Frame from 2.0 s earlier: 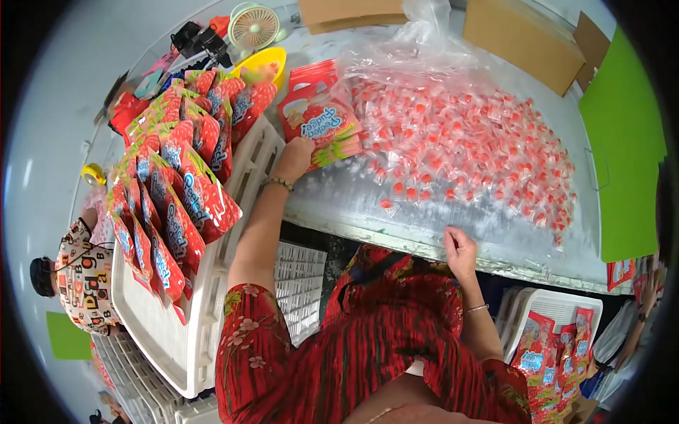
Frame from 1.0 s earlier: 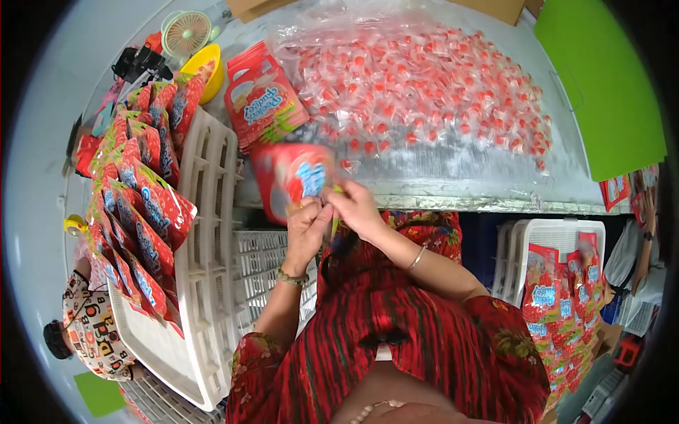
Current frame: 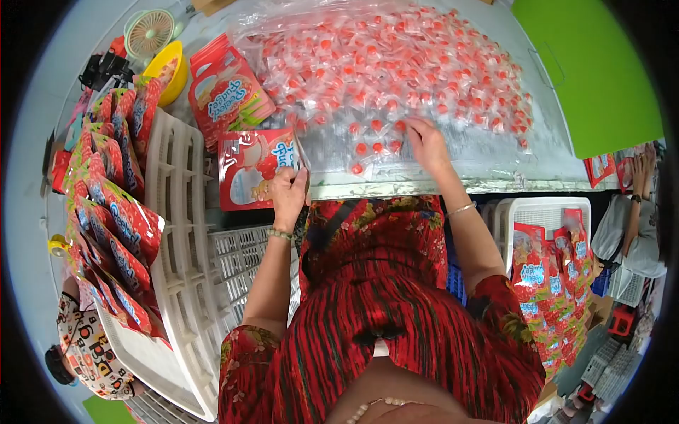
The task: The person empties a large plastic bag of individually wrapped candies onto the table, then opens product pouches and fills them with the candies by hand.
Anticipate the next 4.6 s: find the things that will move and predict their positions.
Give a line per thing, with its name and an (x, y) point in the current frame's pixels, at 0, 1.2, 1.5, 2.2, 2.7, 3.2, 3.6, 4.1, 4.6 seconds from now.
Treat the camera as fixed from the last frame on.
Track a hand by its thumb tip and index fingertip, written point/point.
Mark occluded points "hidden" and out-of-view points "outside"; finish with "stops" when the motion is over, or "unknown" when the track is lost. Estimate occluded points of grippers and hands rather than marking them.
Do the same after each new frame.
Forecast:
red candy pouch: (260, 167) (260, 167) (262, 167) (284, 164) (281, 156) (282, 162) (299, 144) (285, 142) (284, 143)
handful of wrapped candies: (376, 149) (363, 166) (366, 154) (345, 148) hidden hidden hidden hidden hidden
left hand: (303, 172)/(298, 182) (304, 170)/(293, 186) (309, 171)/(302, 177) (334, 160)/(327, 162) (328, 151)/(325, 157) (317, 161)/(316, 173) (307, 152)/(302, 166) (297, 154)/(289, 170) (295, 156)/(287, 171)
right hand: (410, 128)/(406, 120) (355, 182)/(354, 143) (354, 167)/(355, 150) (345, 129)/(345, 131) (333, 143)/(329, 141) (309, 149)/(302, 147) (291, 171)/(286, 166) (395, 132)/(393, 112) (387, 156)/(391, 128)

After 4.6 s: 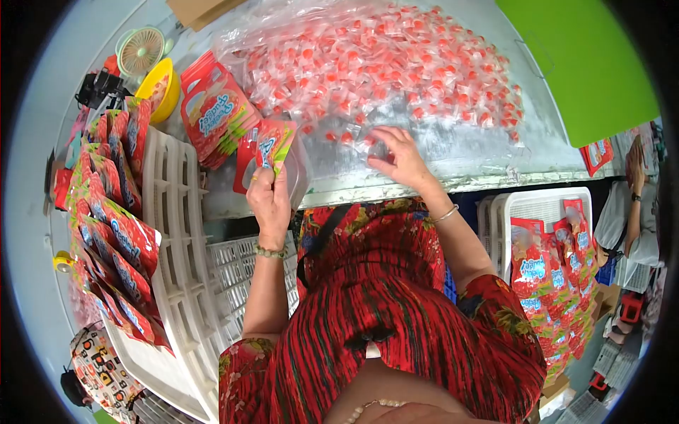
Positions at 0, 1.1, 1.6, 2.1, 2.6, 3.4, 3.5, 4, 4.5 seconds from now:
red candy pouch: (268, 155) (267, 157) (268, 155) (277, 150) (291, 154) (278, 143) stops
handful of wrapped candies: (354, 139) (350, 154) (349, 151) (356, 132) hidden hidden hidden hidden hidden
handful of wrapped candies: hidden hidden hidden hidden hidden hidden (338, 121) (359, 148) (383, 143)
left hand: (280, 167)/(274, 182) (279, 165)/(269, 186) (287, 166)/(275, 185) (310, 153)/(302, 164) (331, 159)/(326, 167) (273, 163)/(272, 175) (278, 168)/(276, 176) (280, 173)/(276, 181) (282, 172)/(275, 183)
right hand: (373, 161)/(375, 132) (349, 148)/(342, 119) (349, 177)/(343, 155) (350, 132)/(355, 131) (329, 145)/(319, 149) (341, 113)/(336, 93) (343, 135)/(335, 109) (382, 161)/(384, 113) (379, 151)/(379, 131)

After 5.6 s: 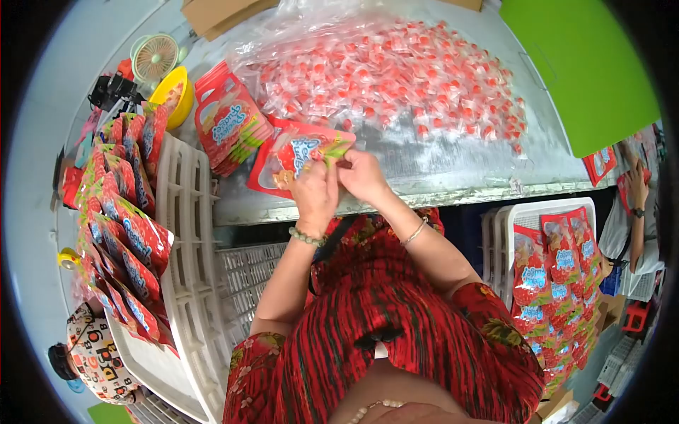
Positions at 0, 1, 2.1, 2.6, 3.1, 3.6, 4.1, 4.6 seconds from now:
red candy pouch: (298, 158) (265, 177) (293, 156) (315, 154) (331, 112) (364, 147) (367, 168) (361, 163)
left hand: (331, 163)/(326, 175) (239, 164)/(239, 188) (309, 153)/(305, 171) (345, 158)/(339, 174) (310, 124)/(328, 136) (332, 136)/(335, 128) (336, 151)/(337, 143) (307, 147)/(310, 141)
right hand: (332, 165)/(330, 160) (336, 165)/(333, 135) (343, 154)/(346, 151) (318, 164)/(321, 162) (353, 148)/(359, 143) (390, 151)/(391, 145) (372, 166)/(377, 162) (386, 166)/(398, 130)

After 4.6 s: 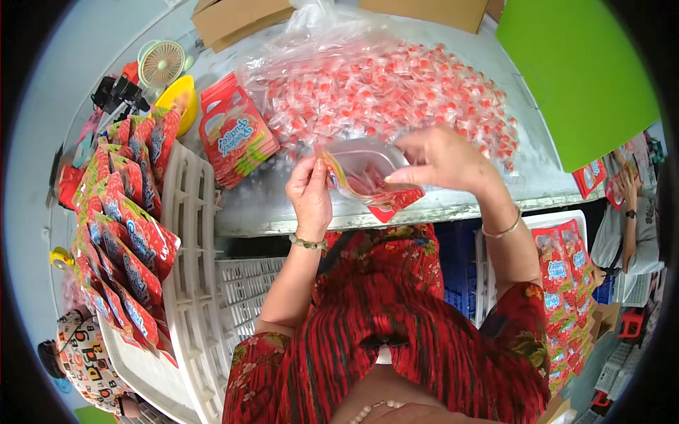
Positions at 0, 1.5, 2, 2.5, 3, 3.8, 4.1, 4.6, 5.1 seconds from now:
red candy pouch: (369, 177) (348, 211) (364, 211) (281, 149) (89, 369) (115, 323) (125, 324) stops
red candy pouch: (236, 132) (236, 132) (236, 132) (236, 132) (236, 132) (236, 132) (236, 132) (236, 137) (279, 135)
left hand: (318, 161)/(320, 155) (341, 213)/(342, 207) (334, 207)/(318, 206) (301, 219)/(197, 186) (107, 369)/(86, 369) (129, 333)/(100, 339) (224, 195)/(217, 184) (234, 162)/(231, 163) (281, 166)/(271, 171)
right hand: (394, 180)/(404, 147) (371, 209)/(373, 204) (396, 187)/(389, 184) (335, 145)/(319, 126) (289, 160)/(268, 146) (395, 181)/(391, 179) (384, 197)/(383, 194) (384, 197)/(384, 194) (346, 181)/(345, 175)

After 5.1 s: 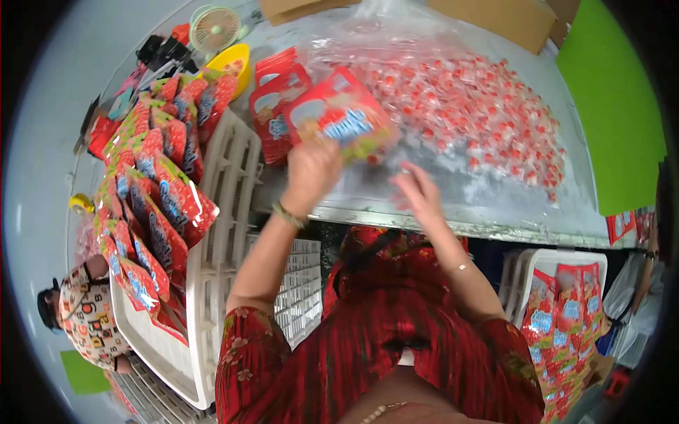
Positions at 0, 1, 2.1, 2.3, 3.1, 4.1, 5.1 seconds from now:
red candy pouch: (339, 120) (305, 178) (320, 174) (324, 174) (356, 166) (367, 154) (363, 136)
handful of wrapped candies: hidden (370, 156) (400, 181) (406, 179) (414, 179) hidden hidden
left hand: (339, 152)/(327, 156) (333, 204)/(327, 211) (358, 191)/(349, 201) (367, 189)/(355, 198) (395, 182)/(390, 181) (407, 171)/(401, 173) (355, 137)/(350, 146)
right hand: (402, 180)/(401, 174) (366, 170)/(364, 150) (396, 188)/(397, 171) (407, 180)/(409, 175) (427, 166)/(423, 159) (406, 162)/(402, 152) (420, 167)/(421, 162)

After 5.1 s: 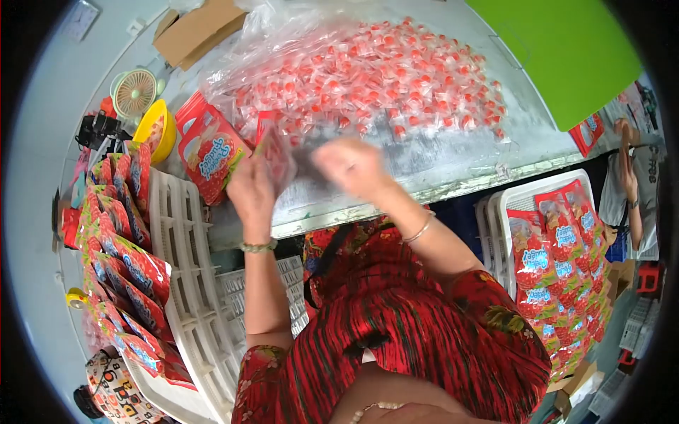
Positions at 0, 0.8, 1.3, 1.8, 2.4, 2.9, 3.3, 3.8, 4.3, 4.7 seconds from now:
red candy pouch: (272, 152) (276, 160) (276, 158) (287, 157) (301, 159) (298, 162) (305, 161) (263, 177) (279, 167) (279, 166)
handful of wrapped candies: hidden (377, 173) (377, 173) (365, 165) (358, 161) hidden hidden hidden hidden hidden
handful of wrapped candies: hidden hidden hidden hidden hidden hidden hidden (345, 113) (362, 161) (356, 159)
left hand: (256, 158)/(257, 167) (285, 185)/(278, 193) (286, 186)/(279, 194) (308, 182)/(301, 186) (343, 166)/(336, 165) (342, 164)/(338, 172) (331, 167)/(324, 173) (243, 178)/(240, 195) (273, 184)/(267, 200) (275, 185)/(271, 197)
right hand: (324, 162)/(323, 157) (396, 136)/(393, 126) (358, 139)/(351, 131) (359, 188)/(357, 164) (365, 146)/(366, 150) (338, 147)/(331, 148) (304, 174)/(303, 173) (338, 130)/(345, 103) (381, 135)/(374, 125) (348, 165)/(349, 134)

